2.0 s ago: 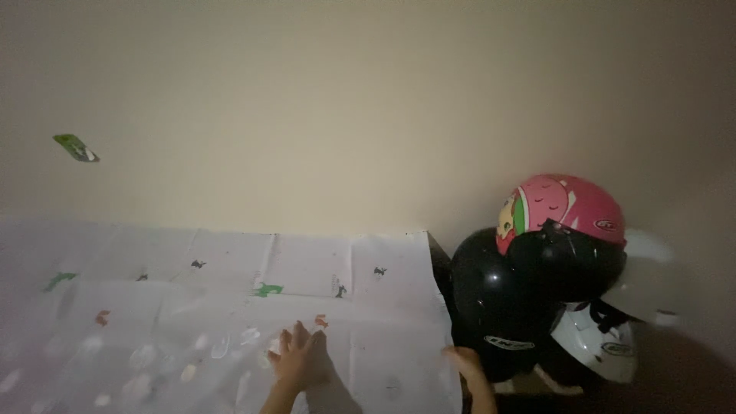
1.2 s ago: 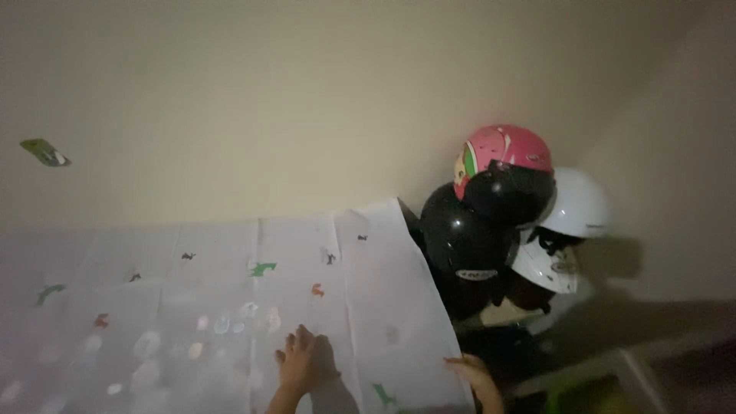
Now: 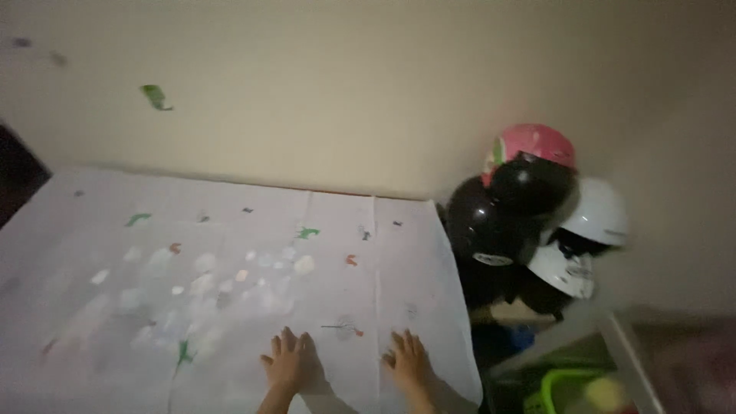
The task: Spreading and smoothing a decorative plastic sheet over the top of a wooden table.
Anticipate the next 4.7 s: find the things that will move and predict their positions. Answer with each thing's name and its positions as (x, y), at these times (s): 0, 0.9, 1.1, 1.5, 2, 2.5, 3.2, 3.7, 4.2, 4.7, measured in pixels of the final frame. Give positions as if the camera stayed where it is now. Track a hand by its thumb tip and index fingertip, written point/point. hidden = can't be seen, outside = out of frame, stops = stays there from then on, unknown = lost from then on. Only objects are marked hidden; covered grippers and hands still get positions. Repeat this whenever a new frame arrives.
white plastic sheet with animal print: (224, 299) (236, 298) (232, 293) (240, 292) (241, 303) (234, 299) (225, 298) (208, 302) (209, 304) (193, 304)
left hand: (302, 361)/(303, 333) outside/(187, 409) outside outside (110, 380)/(94, 357) (122, 350)/(109, 324) (119, 331)/(106, 303) (116, 339)/(106, 307) (88, 381)/(62, 354) (2, 409)/(4, 391)
right hand: (382, 356)/(396, 331) (295, 364)/(305, 332) (259, 363)/(274, 332) (272, 349)/(291, 325) (295, 325)/(317, 309) (296, 320)/(321, 303) (302, 311)/(326, 302) (213, 341)/(242, 323) (207, 348)/(233, 321) (127, 355)/(155, 325)

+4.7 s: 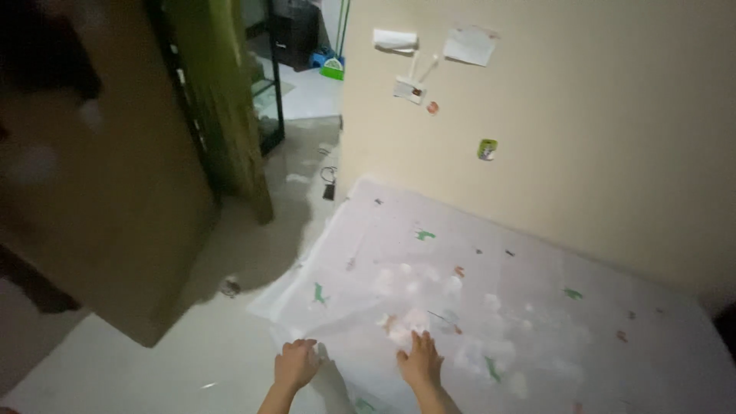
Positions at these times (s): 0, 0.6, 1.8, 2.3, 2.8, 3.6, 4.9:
white plastic sheet with animal print: (471, 328) (461, 301) (462, 305) (479, 301) (484, 288) (482, 272) (464, 259)
left hand: (320, 362)/(314, 345) (274, 316)/(273, 300) unknown
right hand: (398, 351)/(416, 331) (394, 325)/(416, 314) (388, 341)/(395, 351) (350, 323)/(372, 329) (346, 320)/(369, 327) (367, 295)/(379, 312) (340, 308)/(330, 322)

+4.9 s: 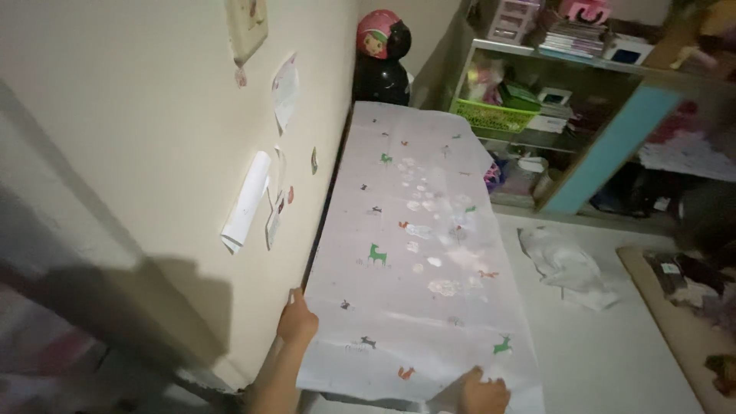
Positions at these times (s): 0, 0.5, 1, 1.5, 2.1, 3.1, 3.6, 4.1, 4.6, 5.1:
white plastic sheet with animal print: (420, 224) (417, 225) (404, 222) (411, 227) (417, 232) (414, 237) (407, 240) (401, 245) (415, 240) (419, 232)
left hand: (306, 312)/(296, 289) (325, 298)/(312, 297) (297, 277)/(296, 277) (319, 322)/(304, 298) (315, 345)/(312, 365) (374, 363)/(375, 363) (351, 369)/(322, 380) (336, 356)/(319, 346) (344, 358)/(332, 332) (312, 340)/(306, 338)
right hand: (471, 359)/(488, 364) (499, 386)/(498, 374) (485, 357)/(480, 359) (486, 357)/(472, 354) (465, 358)/(457, 350) (475, 377)/(466, 371) (492, 399)/(487, 398) (469, 400)/(468, 390) (472, 380)/(501, 387) (379, 354)/(397, 333)

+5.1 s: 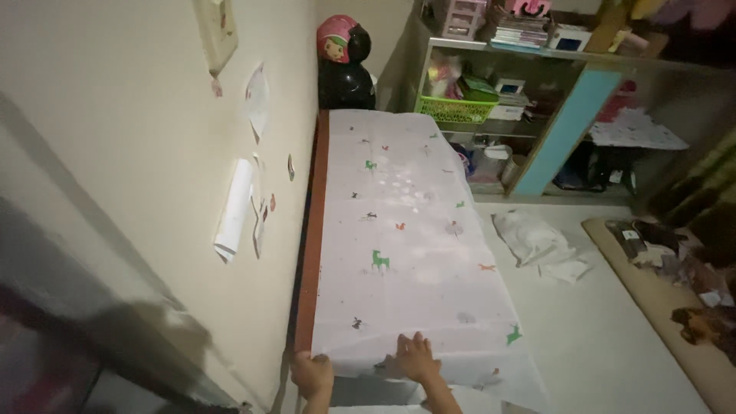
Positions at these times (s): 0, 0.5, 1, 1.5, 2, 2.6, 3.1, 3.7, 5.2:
white plastic sheet with animal print: (408, 232) (398, 229) (404, 230) (392, 235) (386, 235) (391, 232) (392, 227) (400, 221) (392, 199)
left hand: (320, 354)/(313, 353) (327, 328)/(308, 328) (329, 316)/(307, 320) (309, 303)/(303, 305) (321, 297)/(312, 283) (375, 329)/(363, 311) (423, 317)/(414, 303) (464, 284)/(448, 276) (472, 235)/(455, 227)
right hand: (386, 356)/(399, 333) (385, 349)/(399, 329) (385, 362)/(400, 333) (391, 331)/(401, 310) (352, 339)/(353, 312) (416, 318)/(416, 308) (449, 325)/(446, 314) (482, 290)/(483, 294) (466, 211)/(455, 202)

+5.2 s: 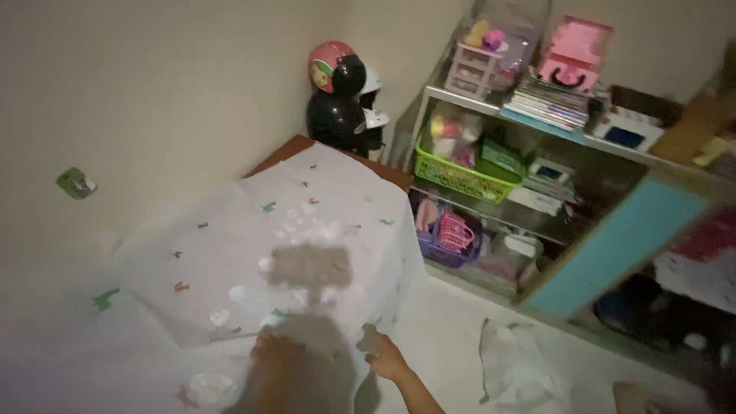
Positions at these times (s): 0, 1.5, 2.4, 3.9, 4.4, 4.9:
white plastic sheet with animal print: (236, 299) (235, 273) (229, 258) (195, 258) (188, 256) (188, 244)
left hand: outside/(296, 385) (312, 259)/(295, 254) (274, 229)/(255, 222) (217, 207)/(200, 209) (207, 201)/(188, 207) (193, 201)/(173, 214)
right hand: (364, 358)/(364, 335) (347, 238)/(345, 226) (321, 186)/(321, 185) (253, 186)/(246, 180) (245, 177)/(245, 176) (250, 164)/(252, 167)

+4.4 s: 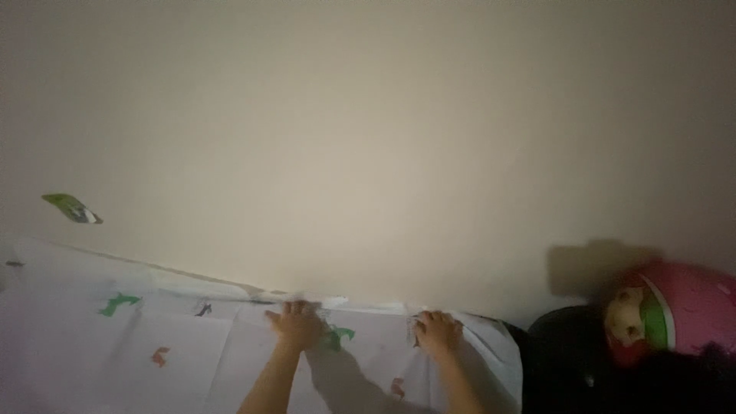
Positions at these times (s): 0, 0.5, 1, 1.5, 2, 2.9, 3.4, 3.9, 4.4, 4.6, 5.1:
white plastic sheet with animal print: (224, 370) (241, 358) (252, 351) (246, 345) (253, 352) (271, 376) (259, 402) (259, 411) outside outside outside
left hand: (323, 323)/(311, 303) (320, 304)/(299, 292) (373, 326)/(366, 305) (378, 325)/(375, 299) (383, 332)/(380, 303) (397, 385)/(393, 354) outside outside outside outside outside
right hand: (417, 324)/(424, 317) (438, 319)/(440, 320) (493, 323)/(518, 309) (484, 301)/(493, 290) (480, 307)/(489, 304) (469, 395)/(494, 380) outside outside outside outside outside

